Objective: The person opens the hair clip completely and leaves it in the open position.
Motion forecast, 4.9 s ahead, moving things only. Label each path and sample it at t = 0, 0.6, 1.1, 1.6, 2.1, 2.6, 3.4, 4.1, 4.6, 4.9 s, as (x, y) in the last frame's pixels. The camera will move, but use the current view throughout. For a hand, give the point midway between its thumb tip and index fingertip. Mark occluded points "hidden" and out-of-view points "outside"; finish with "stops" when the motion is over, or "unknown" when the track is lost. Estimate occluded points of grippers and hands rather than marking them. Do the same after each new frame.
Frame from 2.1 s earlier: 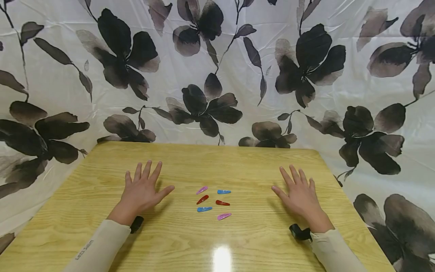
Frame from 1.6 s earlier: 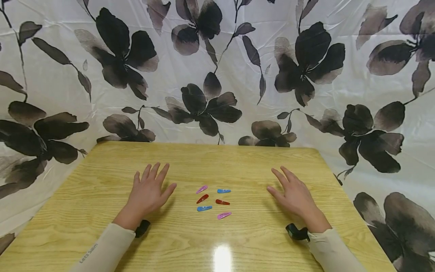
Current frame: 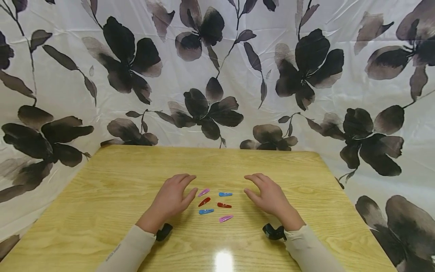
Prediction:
pink snap hair clip: (226, 218) (226, 218) (226, 218) (226, 218) (226, 218) (226, 218) (226, 218) (226, 215) (225, 210) (225, 206)
left hand: (191, 183) (199, 191) (207, 201) (210, 213) (213, 215) (214, 218) (217, 219) (213, 216) (213, 210) (212, 206)
right hand: (237, 183) (232, 190) (229, 196) (226, 203) (226, 207) (224, 213) (224, 216) (225, 215) (226, 210) (225, 206)

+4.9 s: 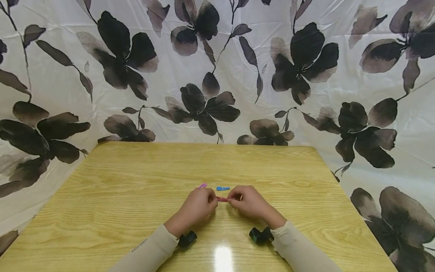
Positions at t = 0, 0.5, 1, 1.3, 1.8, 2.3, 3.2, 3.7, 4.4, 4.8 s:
left hand: (210, 200) (213, 195) (213, 193) (214, 192) (215, 192) (214, 193) (214, 193) (214, 193) (215, 195) (217, 195)

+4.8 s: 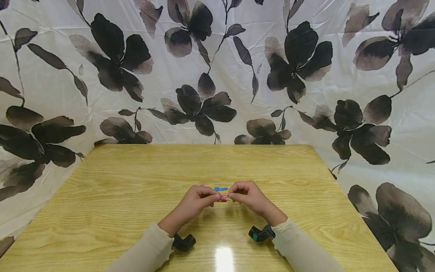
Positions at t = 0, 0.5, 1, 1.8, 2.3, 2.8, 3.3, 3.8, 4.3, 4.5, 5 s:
pink snap hair clip: (223, 196) (224, 199) (223, 200) (221, 205) (220, 209) stops
left hand: (215, 196) (216, 197) (216, 199) (212, 204) (211, 207) (212, 209) (211, 209) (209, 205) (204, 199) (201, 199) (196, 200)
right hand: (222, 194) (221, 196) (220, 199) (218, 203) (217, 206) (218, 207) (218, 208) (217, 207) (213, 203) (210, 201) (206, 200)

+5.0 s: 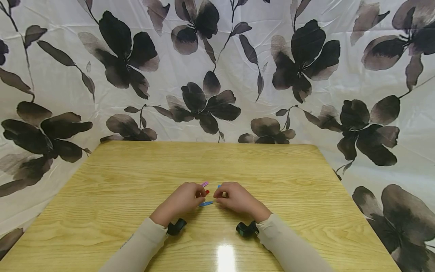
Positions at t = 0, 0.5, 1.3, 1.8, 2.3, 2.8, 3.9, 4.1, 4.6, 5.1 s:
blue snap hair clip: (206, 203) (206, 203) (205, 204) (205, 204) (205, 203) (205, 200) (207, 189) (209, 188) stops
left hand: (200, 197) (196, 199) (195, 204) (195, 204) (194, 204) (192, 200) (198, 189) (200, 186) stops
right hand: (209, 198) (204, 198) (203, 200) (202, 202) (202, 202) (203, 199) (204, 189) (205, 187) (208, 185) (209, 187)

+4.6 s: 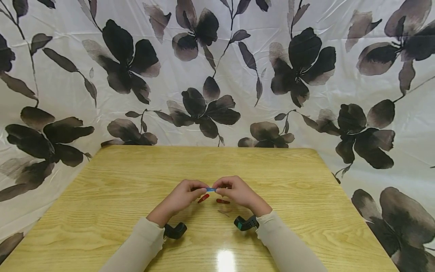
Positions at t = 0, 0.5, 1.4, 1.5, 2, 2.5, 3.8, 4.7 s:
blue snap hair clip: (211, 190) (211, 191) (213, 192) (213, 192) (212, 193) (211, 197) (209, 209) (208, 214)
left hand: (203, 189) (204, 189) (205, 192) (204, 191) (204, 192) (202, 197) (200, 209) (199, 213)
right hand: (208, 189) (209, 190) (211, 190) (211, 190) (209, 193) (208, 196) (207, 205) (206, 211)

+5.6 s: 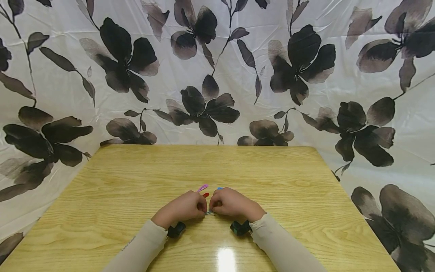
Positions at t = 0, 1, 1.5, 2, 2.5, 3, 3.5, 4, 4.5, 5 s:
left hand: (199, 213) (206, 203) (210, 196) (211, 194) (213, 195) (213, 196) stops
right hand: (205, 209) (210, 199) (213, 195) (217, 193) (219, 194) (221, 196) (222, 200) stops

